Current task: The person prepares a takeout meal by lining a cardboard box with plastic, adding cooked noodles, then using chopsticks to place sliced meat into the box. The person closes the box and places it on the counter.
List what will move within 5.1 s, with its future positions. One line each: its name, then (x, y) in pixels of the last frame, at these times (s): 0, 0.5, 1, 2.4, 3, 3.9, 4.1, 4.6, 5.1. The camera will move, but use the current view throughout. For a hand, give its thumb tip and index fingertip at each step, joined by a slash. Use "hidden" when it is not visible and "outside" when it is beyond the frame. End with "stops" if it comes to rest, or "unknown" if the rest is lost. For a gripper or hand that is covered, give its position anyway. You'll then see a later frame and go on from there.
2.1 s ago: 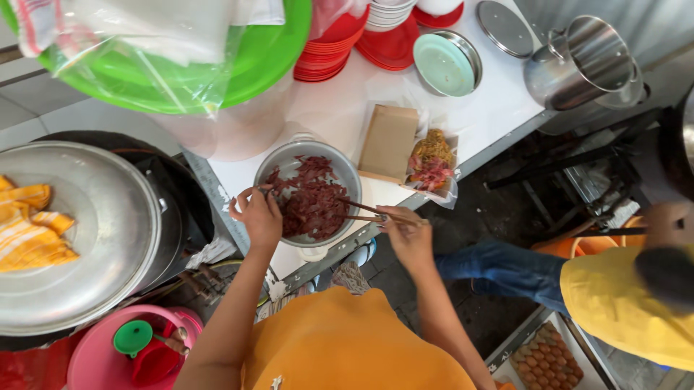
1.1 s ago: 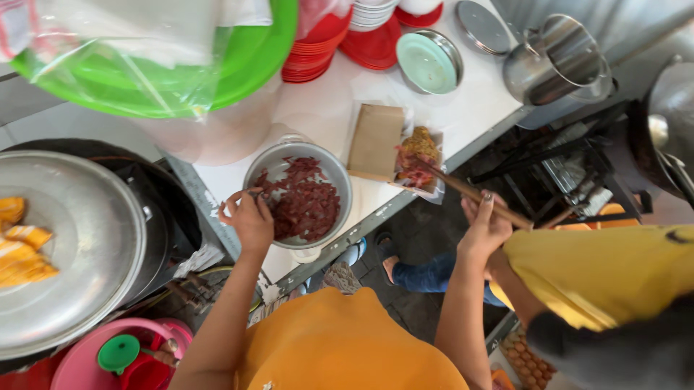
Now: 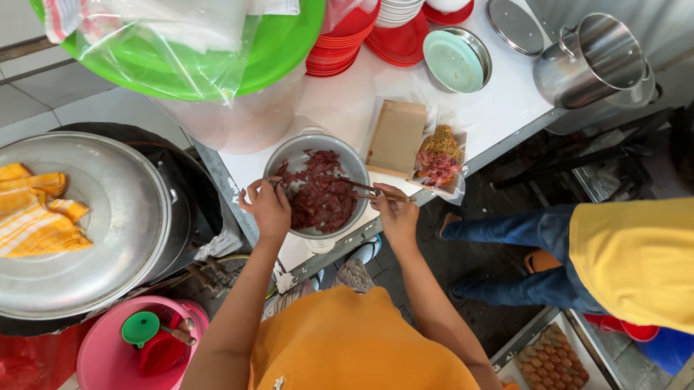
pair of wooden chopsticks: (375, 192) (396, 194) (498, 189) (329, 192) stops
clear plastic liner sheet: (451, 191) (451, 191) (451, 191) (451, 191) (439, 188) (448, 167) (447, 166) (446, 169) (455, 167)
left hand: (280, 187)/(279, 180) (280, 188)/(279, 182) (278, 190)/(277, 183) (366, 195)/(364, 184) (396, 178)/(374, 169) (379, 152)/(370, 156) (376, 155)/(372, 158) (370, 153)/(369, 157) (387, 133)/(365, 122)
right hand: (381, 195)/(377, 187) (412, 195)/(409, 190) (513, 195)/(512, 193) (364, 161)/(365, 156) (454, 133)/(457, 128) (451, 146)/(452, 152) (442, 152)/(443, 152) (444, 156)/(445, 156) (452, 120)/(455, 113)

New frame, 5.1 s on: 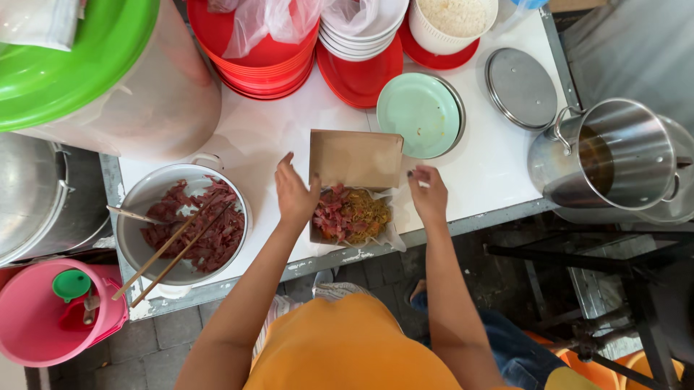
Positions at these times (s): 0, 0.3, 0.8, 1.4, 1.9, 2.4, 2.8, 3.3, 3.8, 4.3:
brown cardboard takeout box: (354, 186) (356, 183) (358, 187) (358, 208) (347, 207) (343, 207) (342, 204) (343, 203) (337, 206) (335, 211)
left hand: (313, 175)/(289, 157) (312, 172)/(289, 160) (304, 188)/(306, 183) (313, 211)/(313, 177) (298, 224)/(315, 206) (302, 237)/(312, 218) (304, 250)/(315, 220) (332, 228)/(348, 210) (336, 228)/(354, 212) (322, 236)/(304, 213)
right hand: (410, 177)/(419, 168) (402, 161)/(408, 141) (407, 153)/(411, 134) (406, 206)/(408, 180) (404, 239)/(400, 220) (324, 252)/(321, 241) (338, 254)/(342, 239) (365, 241)/(372, 230) (369, 232)/(371, 226) (370, 217)/(379, 210)

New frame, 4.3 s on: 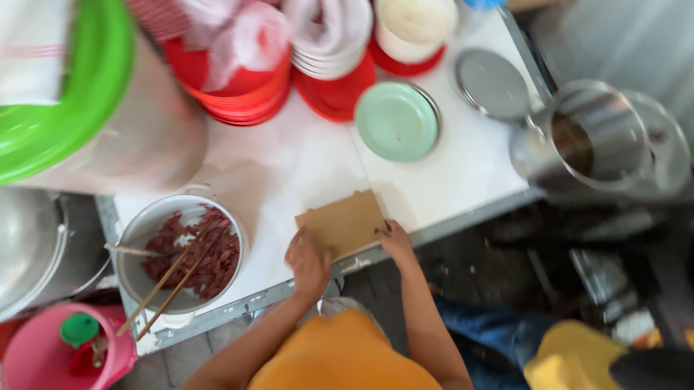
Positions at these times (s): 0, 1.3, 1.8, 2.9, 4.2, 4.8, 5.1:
brown cardboard takeout box: (342, 225) outside outside outside outside outside outside
left hand: (331, 251)/(312, 230) outside outside outside outside outside outside
right hand: (376, 229)/(385, 221) outside outside outside outside outside outside

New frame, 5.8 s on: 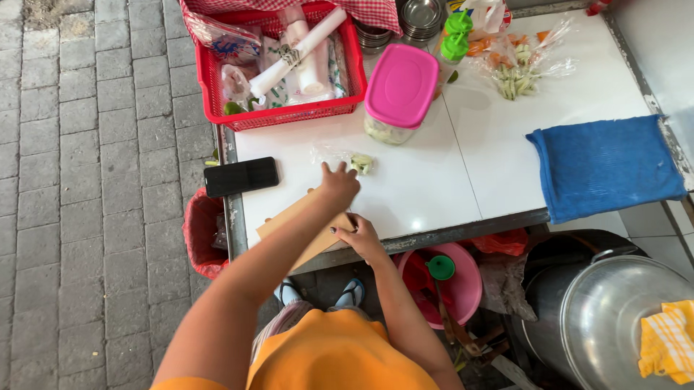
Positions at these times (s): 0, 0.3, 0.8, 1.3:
brown cardboard takeout box: (306, 231) (319, 231) (323, 228) (333, 235)
thin rubber band: (329, 216) (327, 209) (337, 219) (346, 231)
left hand: (347, 192)/(347, 187) (301, 185)/(315, 185) (319, 205)/(323, 215) (309, 234)/(294, 209)
right hand: (337, 231)/(341, 220) (345, 231)/(349, 218) (359, 217)/(362, 209) (358, 236)/(368, 227)

